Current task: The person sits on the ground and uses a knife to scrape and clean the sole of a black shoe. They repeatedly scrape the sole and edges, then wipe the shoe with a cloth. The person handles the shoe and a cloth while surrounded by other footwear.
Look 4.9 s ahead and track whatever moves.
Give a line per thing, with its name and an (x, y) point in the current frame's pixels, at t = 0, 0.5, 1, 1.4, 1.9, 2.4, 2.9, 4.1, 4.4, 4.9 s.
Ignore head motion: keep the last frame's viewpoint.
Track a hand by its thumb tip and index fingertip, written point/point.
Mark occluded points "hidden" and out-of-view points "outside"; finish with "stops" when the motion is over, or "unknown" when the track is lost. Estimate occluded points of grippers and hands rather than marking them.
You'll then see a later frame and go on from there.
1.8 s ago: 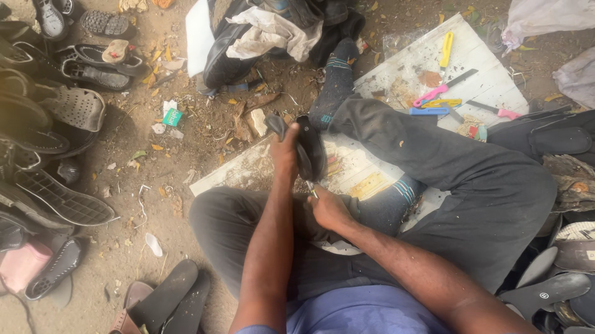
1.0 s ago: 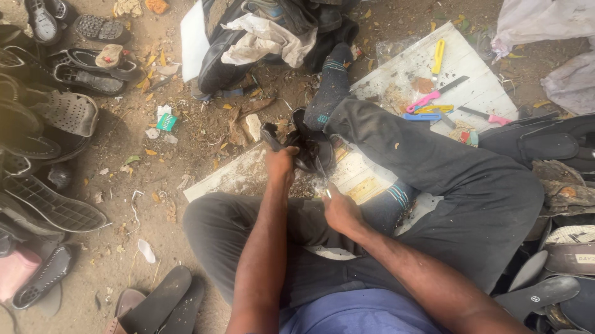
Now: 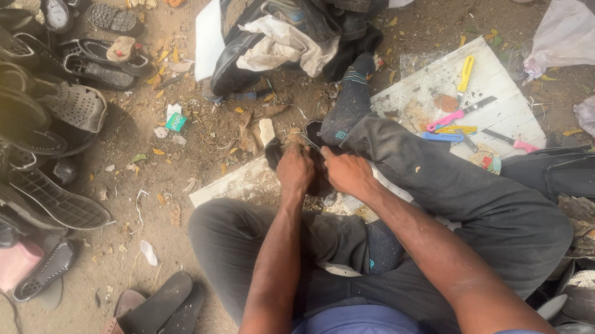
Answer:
yellow-handled knife: (317, 148) (320, 155) (332, 181) (328, 171) (334, 181) (355, 184) (356, 189) (344, 183) stops
black shoe sole: (317, 156) (316, 156) (325, 158) (325, 153) (327, 150) (326, 154) (329, 154) (318, 160) (312, 157) (320, 146)
black leather shoe upper: (281, 154) (277, 159) (276, 175) (289, 186) (291, 193) (295, 179) (305, 148) (294, 139) (283, 132) (385, 72)
left hand: (306, 145)/(302, 149) (305, 148)/(300, 152) (295, 150)/(291, 157) (306, 166)/(290, 165) (312, 180)/(302, 183) (286, 171)/(275, 176) (326, 160)/(322, 141) (287, 152)/(291, 147) (273, 133)/(277, 133) (355, 89)/(356, 92)
right hand: (327, 161)/(326, 149) (329, 166)/(329, 160) (352, 198)/(343, 184) (340, 185)/(336, 172) (360, 203)/(347, 182) (366, 198)/(365, 189) (365, 197)/(367, 205) (358, 198)/(358, 196) (361, 199)/(358, 193) (354, 202)/(352, 197)

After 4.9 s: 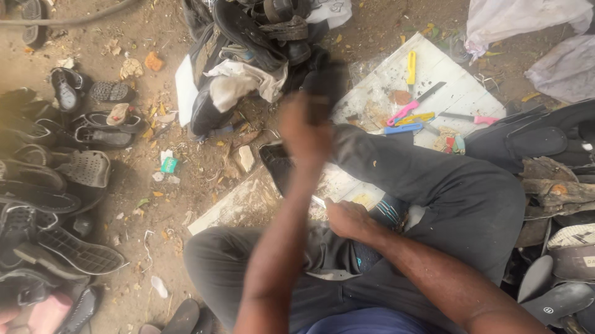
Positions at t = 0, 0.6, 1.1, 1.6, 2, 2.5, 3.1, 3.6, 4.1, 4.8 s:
yellow-handled knife: (320, 201) (315, 202) (321, 188) (305, 193) (309, 173) (389, 193) (527, 228) (320, 200) (319, 207) (289, 185)
black shoe sole: (277, 167) (285, 173) (121, 160) (94, 187) (75, 207) stops
off-white cloth rag: (244, 82) (244, 82) (244, 82) (249, 64) (261, 147) (371, 146) hidden hidden hidden hidden
black leather shoe: (208, 111) (208, 111) (208, 111) (208, 111) (208, 111) (208, 111) (220, 157) (269, 167) (276, 169) (275, 168)
left hand: (298, 111)/(300, 114) (280, 179)/(265, 177) (118, 169)/(115, 177) (241, 67)/(238, 70) (261, 164)/(261, 164) (231, 162)/(229, 161) (239, 159)/(236, 168) (263, 187)/(257, 187) (271, 191)/(267, 192) (273, 190)/(274, 187)
right hand: (333, 214)/(331, 209) (330, 213)/(328, 207) (332, 201)/(330, 188) (318, 202)/(315, 191) (301, 194)/(306, 159) (369, 167)/(383, 142) (487, 205)/(509, 181) (323, 208)/(322, 196) (323, 217)/(322, 203) (302, 197)/(302, 184)

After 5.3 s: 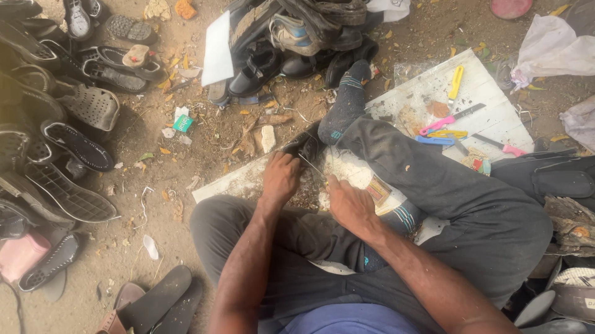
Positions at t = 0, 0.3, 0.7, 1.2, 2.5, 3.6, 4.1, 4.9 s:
yellow-handled knife: (318, 171) (303, 164) (307, 169) (310, 169) (314, 184) (342, 220) (332, 218) (357, 182)
black leather shoe: (301, 150) (300, 151) (302, 154) (303, 151) (304, 157) (328, 167) (330, 166) (310, 182)
left hand: (298, 167)/(297, 168) (299, 171)/(300, 171) (303, 178)/(303, 178) (303, 174)/(301, 174) (304, 174)/(302, 171) (342, 178)/(348, 178) (344, 175)/(350, 174) (331, 167)/(332, 167)
right hand: (327, 188)/(330, 176) (322, 180)/(321, 169) (323, 187)/(321, 176) (319, 182)/(321, 176) (317, 189)/(322, 192) (341, 226)/(340, 227) (329, 212)/(322, 210) (353, 191)/(353, 195)

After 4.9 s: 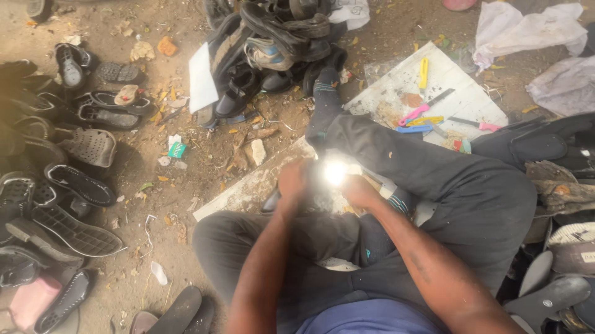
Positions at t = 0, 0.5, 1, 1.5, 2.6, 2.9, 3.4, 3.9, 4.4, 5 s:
yellow-handled knife: (338, 176) (313, 162) (317, 179) (320, 179) (324, 171) (311, 165) (313, 175) (304, 217) (315, 221) (335, 192)
black leather shoe: (294, 183) (287, 186) (290, 184) (289, 163) (292, 160) (295, 161) (298, 162) (294, 156) (302, 159) (315, 154)
left hand: (311, 165)/(312, 166) (312, 166)/(309, 163) (306, 160)/(302, 158) (300, 158)/(292, 150) (303, 154)/(300, 152) (303, 153)/(300, 151) (299, 153)/(298, 150) (289, 146)/(291, 143) (309, 182)/(287, 151) (323, 162)/(306, 147)
right hand: (335, 185)/(337, 190) (320, 172)/(324, 173) (320, 188)/(322, 187) (326, 186)/(327, 183) (327, 178)/(332, 177) (311, 168)/(317, 169) (312, 181)/(317, 180) (311, 225)/(311, 216) (320, 228)/(317, 218) (332, 199)/(337, 196)

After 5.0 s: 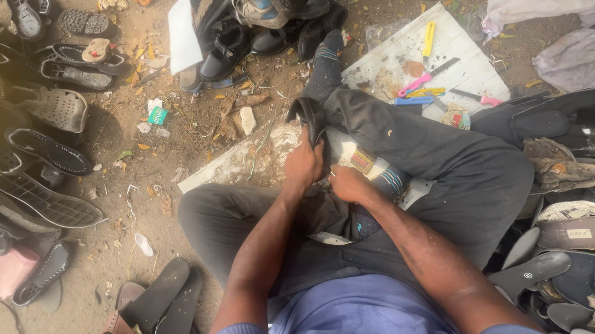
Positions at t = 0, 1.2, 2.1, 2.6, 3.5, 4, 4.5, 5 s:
yellow-handled knife: (332, 173) (324, 199) (324, 159) (299, 124) (302, 150) (324, 183) (295, 151) (291, 159)
black leather shoe: (312, 133) (304, 141) (303, 152) (290, 151) (286, 155) (291, 156) (287, 167) (283, 173)
black sole with white stitching: hidden (319, 150) (315, 157) (311, 159) (311, 145) stops
left hand: (321, 142)/(304, 124) (295, 136)/(300, 135) (284, 141)/(270, 115) (302, 133)/(294, 130) (286, 130)/(282, 138) (281, 131)/(269, 140) (292, 176)/(282, 172) (294, 180)/(286, 182)
right hand: (329, 180)/(333, 177) (318, 193)/(316, 198) (327, 174)/(327, 157) (306, 135)/(306, 124) (311, 160)/(309, 148) (336, 191)/(331, 180) (311, 163)/(306, 151) (314, 175)/(302, 159)

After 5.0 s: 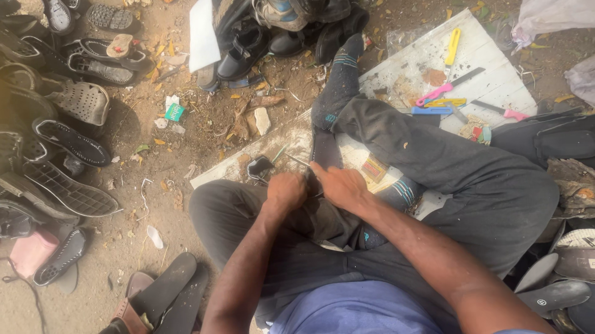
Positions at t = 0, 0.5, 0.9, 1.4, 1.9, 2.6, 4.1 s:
yellow-handled knife: (304, 164) (314, 167) (331, 178) (338, 174) (341, 176) (341, 153) (335, 149)
black leather shoe: (296, 177) (283, 181) (285, 207) (311, 154) (314, 111) hidden hidden
black shoe with strap: (243, 54) (243, 54) (243, 54) (243, 54) (243, 54) (243, 54) (278, 121)
left hand: (306, 185)/(297, 187) (301, 196)/(302, 195) (300, 223)/(304, 216) (318, 153)/(301, 140) (312, 141)/(309, 133) (326, 158)/(315, 162) (284, 146)/(276, 148)
right hand: (326, 182)/(316, 165) (327, 181)/(322, 166) (349, 193)/(342, 177) (345, 181)/(341, 169) (352, 189)/(348, 176) (350, 168)/(349, 153) (340, 161)/(340, 147)

